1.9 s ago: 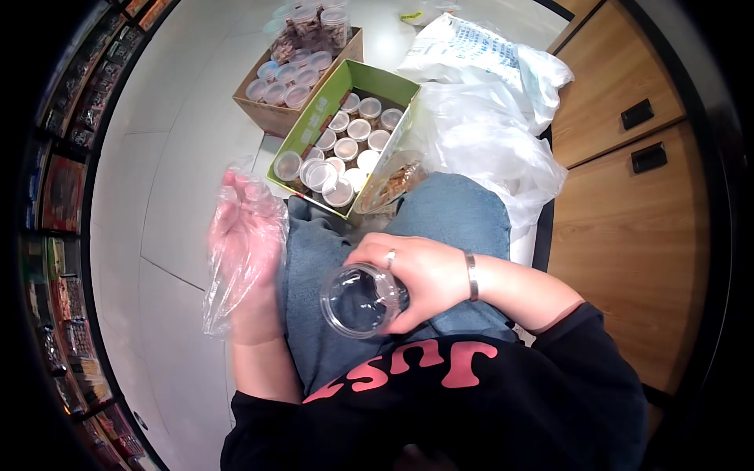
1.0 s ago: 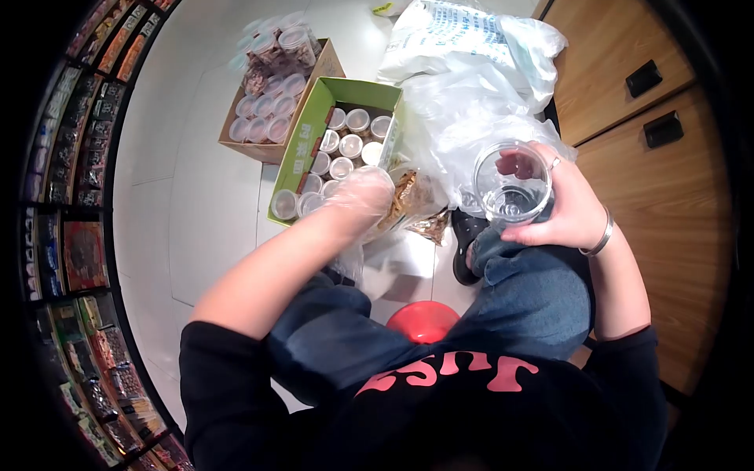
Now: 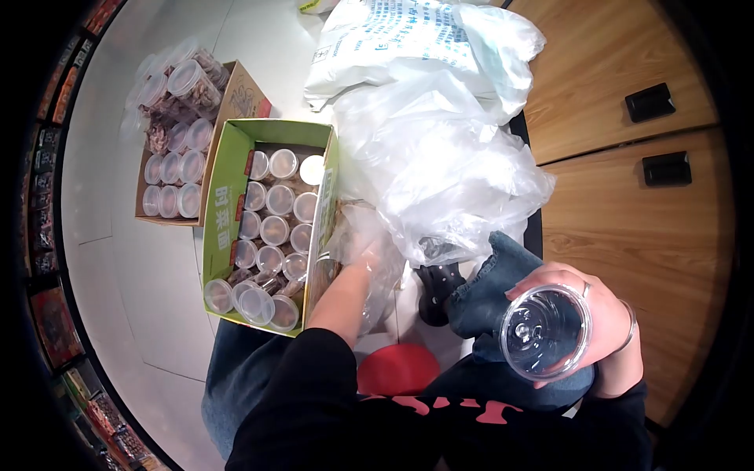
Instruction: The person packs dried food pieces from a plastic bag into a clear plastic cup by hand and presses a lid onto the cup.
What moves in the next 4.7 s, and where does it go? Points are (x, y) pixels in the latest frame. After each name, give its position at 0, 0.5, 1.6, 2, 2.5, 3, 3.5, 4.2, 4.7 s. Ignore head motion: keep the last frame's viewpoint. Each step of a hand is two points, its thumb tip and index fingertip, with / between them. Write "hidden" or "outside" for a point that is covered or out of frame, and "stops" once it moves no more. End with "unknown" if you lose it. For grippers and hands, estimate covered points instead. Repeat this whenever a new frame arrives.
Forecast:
clear plastic cup: (544, 331) (545, 317) (506, 375) (487, 384) (427, 380) (405, 364) (370, 346) (356, 349) (360, 363)
handful of brown dried food pieces: hidden hidden hidden (326, 286) (296, 350) (358, 375) (351, 358) (351, 347) (350, 363)
left hand: (378, 239)/(373, 237) (405, 253)/(403, 248) (370, 259)/(366, 242) (334, 301)/(331, 269) (303, 384)/(304, 332) (323, 398)/(338, 360) (336, 369)/(334, 344) (327, 399)/(322, 374) (342, 390)/(358, 395)
right hand: (536, 381)/(524, 292) (540, 364)/(525, 276) (502, 419)/(506, 341) (479, 424)/(492, 346) (431, 418)/(432, 343) (408, 406)/(413, 326) (371, 372)/(361, 309) (354, 387)/(348, 315) (356, 399)/(334, 328)

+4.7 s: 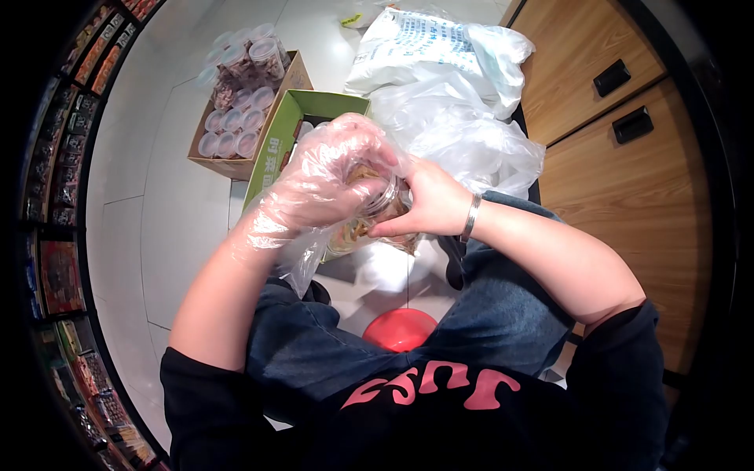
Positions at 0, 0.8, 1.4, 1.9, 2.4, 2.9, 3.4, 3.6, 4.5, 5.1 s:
clear plastic cup: (384, 195) (393, 198) (444, 166) (449, 149) (448, 150) (432, 164) (425, 174) (430, 170) (421, 171) (389, 196)
handful of brown dried food pieces: (377, 195) (382, 202) (445, 175) (437, 151) (436, 151) (431, 172) (428, 187) (433, 184) (429, 182) hidden
bunch of brown dried food strips: hidden hidden hidden hidden hidden hidden (355, 178) (347, 172) (323, 140) (347, 150)
left hand: (374, 177)/(387, 161) (322, 129)/(321, 122) (379, 220)/(378, 219) (392, 217)/(386, 221) (386, 207)/(380, 209) (377, 193)/(370, 187) (366, 184)/(350, 166) (359, 176)/(344, 158) (309, 120)/(307, 94) (330, 107)/(331, 77)
right hand: (376, 232)/(370, 168) (390, 220)/(387, 165) (448, 199)/(446, 145) (454, 180)/(435, 133) (454, 185)/(435, 136) (437, 198)/(428, 145) (431, 208)/(425, 155) (435, 208)/(431, 151) (431, 206)/(425, 150) (401, 233)/(396, 178)

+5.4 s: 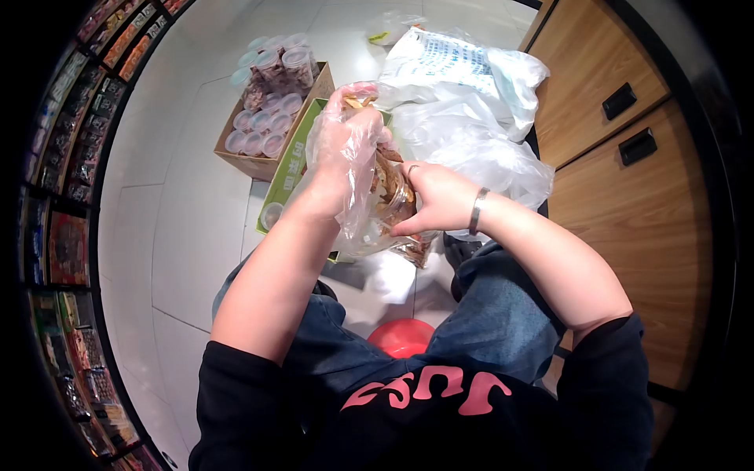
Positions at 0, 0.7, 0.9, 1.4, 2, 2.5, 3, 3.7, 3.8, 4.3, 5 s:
clear plastic cup: (397, 194) (401, 187) (399, 184) (402, 185) (391, 194) (406, 186) (400, 178) (387, 194) (386, 195) (378, 183) (382, 176)
bunch of brown dried food strips: (383, 159) (393, 154) (401, 157) (405, 166) (391, 182) (392, 168) (389, 167) (384, 190) (384, 191) (374, 181) (382, 174)
left hand: (375, 119)/(374, 92) (403, 128)/(404, 102) (404, 116)/(400, 112) (388, 139)/(378, 131) (379, 153)/(370, 139) (402, 172)/(408, 162) (390, 171)/(388, 162) (378, 197)/(381, 187) (373, 199)/(377, 192) (355, 202)/(367, 144) (372, 166)/(377, 149)
right hand: (396, 232)/(401, 186) (384, 220)/(389, 171) (383, 214)/(393, 160) (383, 216)/(394, 164) (403, 232)/(395, 181) (400, 223)/(396, 176) (390, 209)/(394, 157) (388, 222)/(380, 179) (388, 222)/(379, 176) (386, 217)/(379, 169) (382, 211)/(383, 164)

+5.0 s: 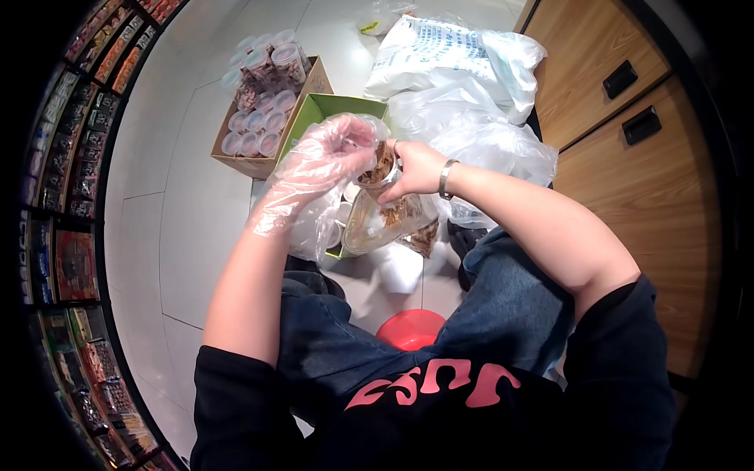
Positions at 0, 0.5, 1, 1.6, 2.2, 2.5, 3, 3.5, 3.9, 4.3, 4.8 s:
clear plastic cup: (379, 168) (381, 177) (377, 176) (382, 174) (414, 154) (459, 152) (463, 142) stops
bunch of brown dried food strips: (379, 166) (379, 178) (378, 170) (380, 168) (413, 149) (457, 149) (463, 140) stops
long forked dried food strip: hidden hidden (361, 157) (345, 143) (309, 122) hidden hidden hidden hidden hidden hidden
left hand: (366, 159)/(370, 141) (380, 183)/(394, 162) (352, 134)/(349, 116) (313, 124)/(317, 110) (266, 110)/(265, 97) (376, 198)/(379, 196) (409, 203)/(407, 206) (414, 218)/(413, 218) (434, 213)/(434, 212) (441, 211)/(441, 209) (454, 212)/(455, 209)
right hand: (381, 204)/(380, 155) (380, 206)/(365, 165) (385, 208)/(374, 161) (393, 202)/(379, 156) (420, 183)/(410, 138) (462, 179)/(455, 130) (471, 171)/(464, 128) (475, 167)/(464, 136) stops

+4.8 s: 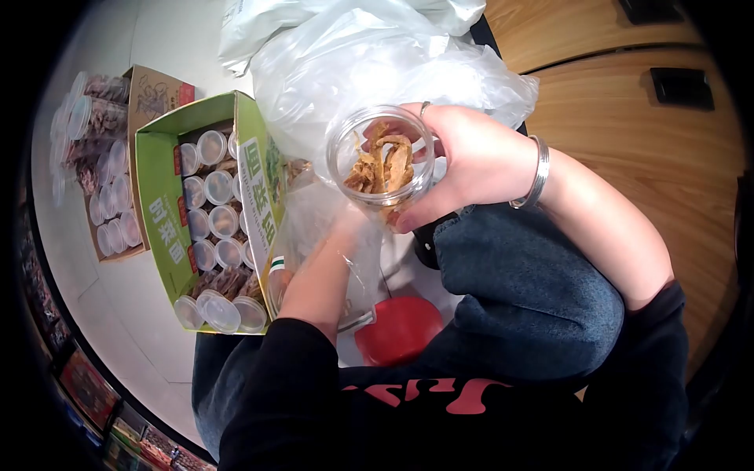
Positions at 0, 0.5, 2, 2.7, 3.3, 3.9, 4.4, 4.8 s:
clear plastic cup: (384, 160) (383, 175) (297, 445) (298, 447) (297, 442) (297, 432) (314, 429) (297, 443)
bunch of brown dried food strips: (381, 162) (381, 171) (289, 445) (299, 447) (296, 442) hidden hidden hidden
broad brown dried food pieces: hidden (328, 219) outside outside outside outside (284, 465) (283, 445)
left hand: (395, 184)/(394, 176) (326, 225)/(327, 214) unknown
right hand: (413, 223)/(379, 146) (403, 238)/(388, 143) (340, 465)/(271, 419) (341, 467)/(270, 419) (340, 463)/(272, 412) (331, 455)/(280, 403) (328, 447)/(307, 408) outside/(280, 397)

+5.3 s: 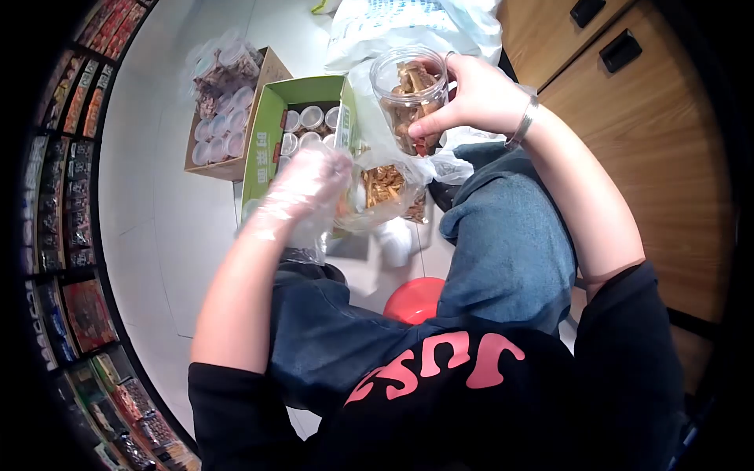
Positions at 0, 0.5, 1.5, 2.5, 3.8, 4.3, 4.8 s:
clear plastic cup: (411, 98) (440, 80) (463, 92) (455, 85) (345, 148) (358, 154) (357, 155)
broad brown dried food pieces: (415, 82) (450, 77) (466, 85) (462, 82) hidden hidden hidden
small bunch of dried food strips: hidden hidden hidden hidden (316, 147) (338, 156) (338, 151)
left hand: (343, 173)/(345, 164) (374, 196)/(371, 192) (395, 200)/(391, 196) (394, 189)/(389, 182) (300, 170)/(297, 139) (327, 176)/(332, 118) (316, 158)/(321, 144)
right hand: (413, 130)/(420, 73) (453, 122)/(442, 65) (475, 123)/(453, 68) (472, 120)/(453, 67) (366, 189)/(343, 130) (372, 195)/(347, 137) (367, 194)/(351, 132)

